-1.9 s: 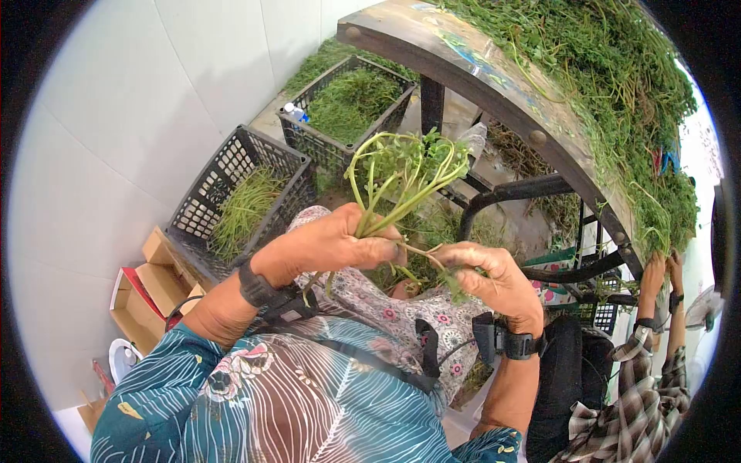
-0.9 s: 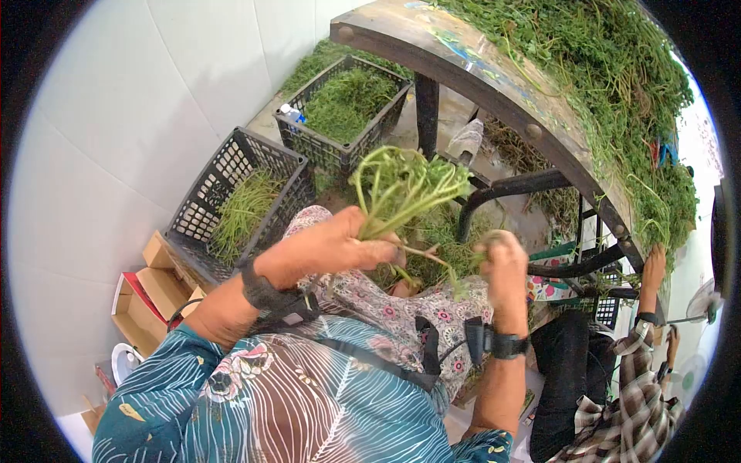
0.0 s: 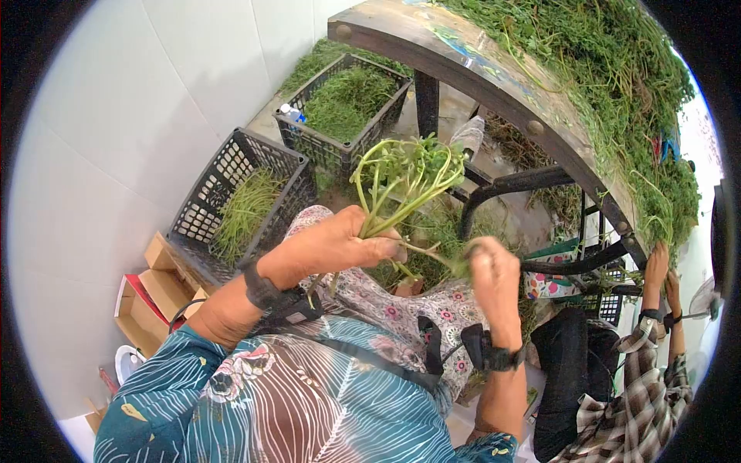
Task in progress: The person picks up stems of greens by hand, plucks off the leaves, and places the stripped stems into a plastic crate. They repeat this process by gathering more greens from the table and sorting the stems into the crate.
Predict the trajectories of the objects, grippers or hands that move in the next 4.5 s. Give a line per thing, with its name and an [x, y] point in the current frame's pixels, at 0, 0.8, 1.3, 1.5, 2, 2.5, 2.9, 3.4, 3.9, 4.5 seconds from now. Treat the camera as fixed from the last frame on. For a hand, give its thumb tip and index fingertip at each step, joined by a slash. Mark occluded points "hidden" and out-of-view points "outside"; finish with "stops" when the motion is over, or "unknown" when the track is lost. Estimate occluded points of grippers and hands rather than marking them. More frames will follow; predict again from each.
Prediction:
bunch of leafy green stems: [399, 189] [354, 168] [367, 180] [333, 170] [389, 188] [225, 127] [245, 117] [417, 192] [433, 185] [420, 174]
handful of plucked leaves: hidden [447, 280] [492, 247] [507, 255] [456, 247] [451, 257] [438, 253] [429, 251] hidden hidden
left hand: [396, 249]/[394, 254] [377, 217]/[391, 217] [369, 232]/[373, 239] [357, 210]/[367, 212] [403, 234]/[414, 231] [236, 153]/[237, 157] [252, 136]/[259, 149] [402, 223]/[395, 241] [406, 207]/[405, 221] [397, 192]/[405, 209]
right hand: [484, 252]/[478, 246] [438, 246]/[425, 239] [505, 214]/[498, 215] [522, 221]/[515, 222] [465, 207]/[458, 204] [457, 221]/[448, 220] [442, 221]/[436, 219] [429, 210]/[429, 224] [421, 219]/[414, 210] [414, 231]/[413, 224]

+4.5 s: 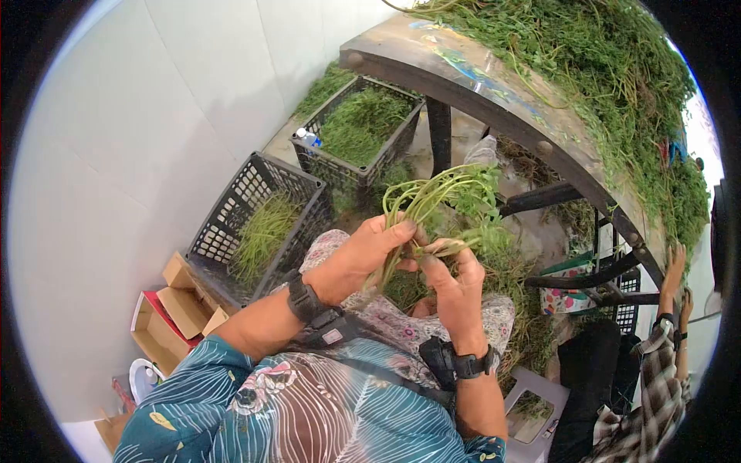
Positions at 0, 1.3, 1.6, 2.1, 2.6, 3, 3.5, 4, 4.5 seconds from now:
bunch of leafy green stems: [434, 203] [390, 201] [398, 198] [421, 214] [373, 195] [385, 196] [417, 211] [426, 215] [388, 201]
handful of plucked leaves: hidden hidden hidden hidden [523, 283] hidden hidden hidden [538, 279]
left hand: [413, 221]/[421, 236] [425, 240]/[435, 245] [426, 254]/[424, 262] [425, 264]/[418, 269] [403, 222]/[404, 233] [414, 235]/[415, 243] [424, 265]/[419, 267] [430, 269]/[430, 265] [417, 233]/[408, 243]
right hand: [429, 258]/[429, 251] [416, 271]/[416, 272] [456, 273]/[458, 251] [445, 270]/[443, 259] [531, 250]/[527, 244] [474, 265]/[476, 250] [465, 277]/[464, 265] [469, 272]/[472, 263] [543, 256]/[535, 246]

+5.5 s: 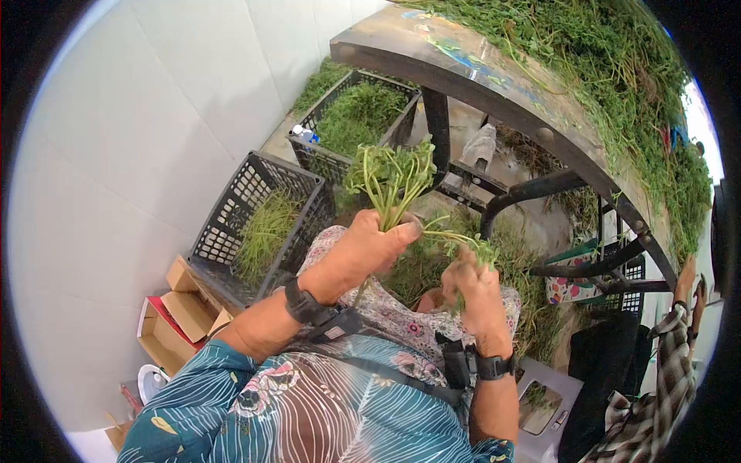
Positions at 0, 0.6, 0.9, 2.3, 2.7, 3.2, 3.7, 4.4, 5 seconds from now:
bunch of leafy green stems: [391, 188] [408, 198] [404, 192] [412, 203] [421, 203] [399, 194] [395, 188] [403, 200] [321, 183]
left hand: [422, 226]/[414, 234] [428, 241]/[423, 247] [424, 241]/[417, 248] [411, 251]/[409, 244] [421, 254]/[417, 249] [411, 240]/[404, 241] [415, 232]/[405, 239] [412, 243]/[402, 249] [341, 191]/[344, 199]
right hand: [452, 267]/[446, 266] [470, 245]/[465, 241] [482, 255]/[474, 242] [464, 284]/[463, 270] [476, 258]/[469, 255] [492, 256]/[485, 250] [462, 265]/[455, 254] [469, 254]/[465, 250] [492, 236]/[487, 232]

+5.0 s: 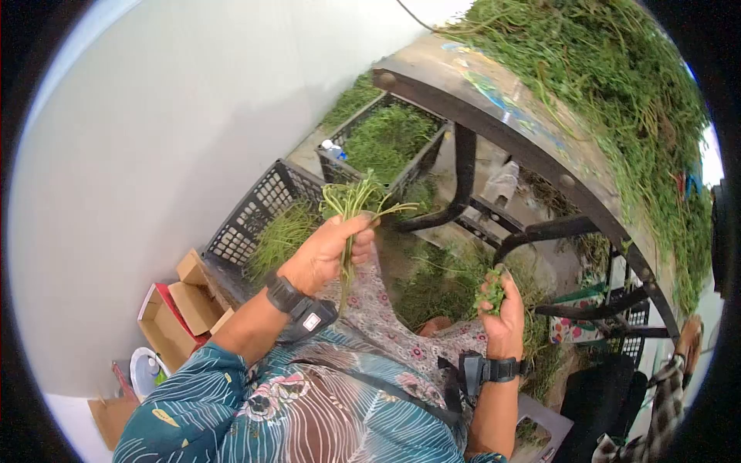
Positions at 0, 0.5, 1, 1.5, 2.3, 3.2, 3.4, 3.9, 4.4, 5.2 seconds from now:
bunch of leafy green stems: [352, 206] [299, 197] [291, 199] [334, 178] [368, 192] [388, 203] [359, 196] [413, 225] [397, 207] [413, 221]
handful of plucked leaves: [492, 291] [460, 288] [416, 161] hidden hidden hidden hidden hidden hidden hidden
left hand: [370, 216]/[372, 224] [310, 199]/[313, 200] [306, 206]/[306, 207] [341, 182]/[346, 181] [386, 200]/[401, 200] [401, 228]/[411, 237] [383, 214]/[393, 221] [423, 252]/[427, 258] [410, 234]/[404, 247] [416, 257]/[408, 264]
right hand: [505, 274]/[501, 270] [468, 272]/[465, 271] [436, 159]/[426, 159] [368, 213]/[364, 212] [423, 243]/[419, 244] [445, 235]/[437, 236] [467, 234]/[459, 231] [449, 256]/[442, 250] [496, 252]/[493, 247] [466, 284]/[465, 278]

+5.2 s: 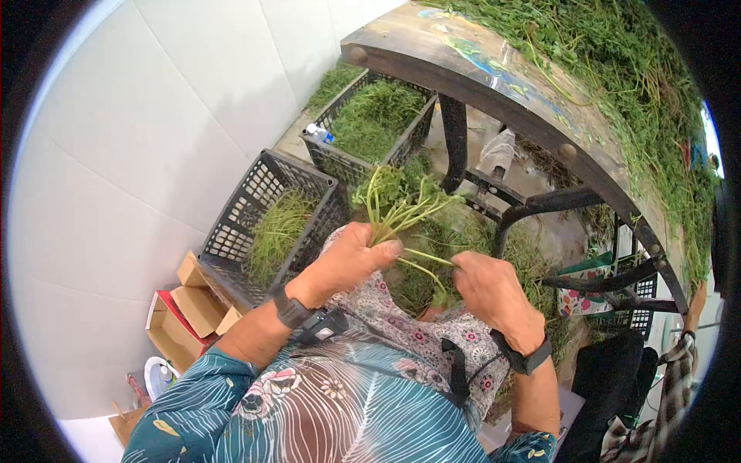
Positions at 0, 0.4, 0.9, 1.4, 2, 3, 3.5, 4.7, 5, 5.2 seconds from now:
bunch of leafy green stems: [396, 208] [414, 211] [395, 202] [411, 214] [419, 220] [400, 217] [407, 227] [406, 234] [416, 241] [414, 245]
handful of plucked leaves: hidden hidden hidden hidden [507, 270] [496, 259] [490, 258] [508, 243] [512, 239] [525, 251]
left hand: [402, 249]/[394, 257] [415, 249]/[406, 256] [408, 230]/[396, 240] [415, 250]/[410, 257] [412, 245]/[399, 269] [408, 250]/[410, 253] [409, 265]/[410, 263] [407, 271]/[404, 273] [419, 276]/[414, 278] [414, 270]/[402, 280]
right hand: [461, 273]/[460, 266] [476, 233]/[473, 236] [459, 263]/[457, 249] [472, 251]/[466, 248] [507, 236]/[496, 235] [476, 256]/[470, 250] [480, 262]/[482, 251] [469, 279]/[466, 266] [513, 238]/[507, 229] [535, 235]/[529, 225]

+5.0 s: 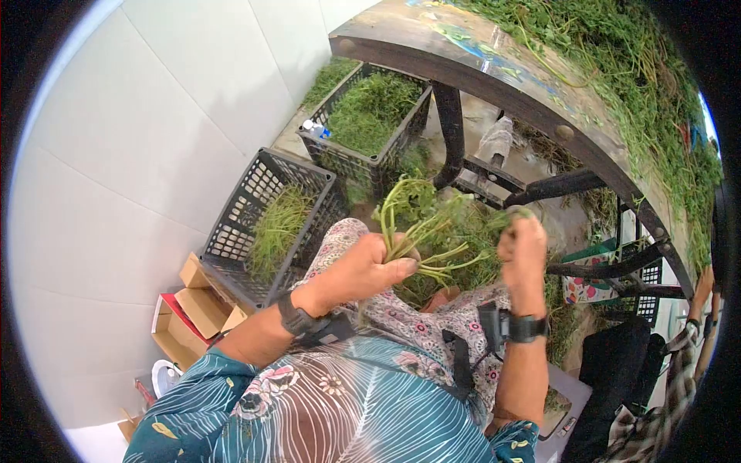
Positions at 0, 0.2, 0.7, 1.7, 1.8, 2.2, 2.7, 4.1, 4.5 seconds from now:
bunch of leafy green stems: [412, 229] [410, 234] [404, 230] [405, 233] [405, 234] [411, 242] [386, 239] [392, 242] [401, 244]
handful of plucked leaves: [512, 225] [525, 236] [499, 245] [439, 265] [430, 272] [427, 276] [534, 237] [505, 254] [451, 264]
left hand: [416, 264]/[411, 267] [411, 259]/[400, 270] [409, 255]/[403, 263] [411, 272]/[400, 276] [412, 274]/[402, 277] [413, 280]/[400, 280] [392, 270]/[376, 275] [402, 273]/[377, 280] [409, 282]/[394, 287]
right hand: [513, 223]/[506, 215] [535, 219]/[529, 209] [424, 251]/[417, 249] [439, 267]/[435, 248] [437, 271]/[430, 256] [433, 279]/[427, 265] [525, 238]/[520, 229] [509, 239]/[503, 225] [438, 270]/[434, 251]

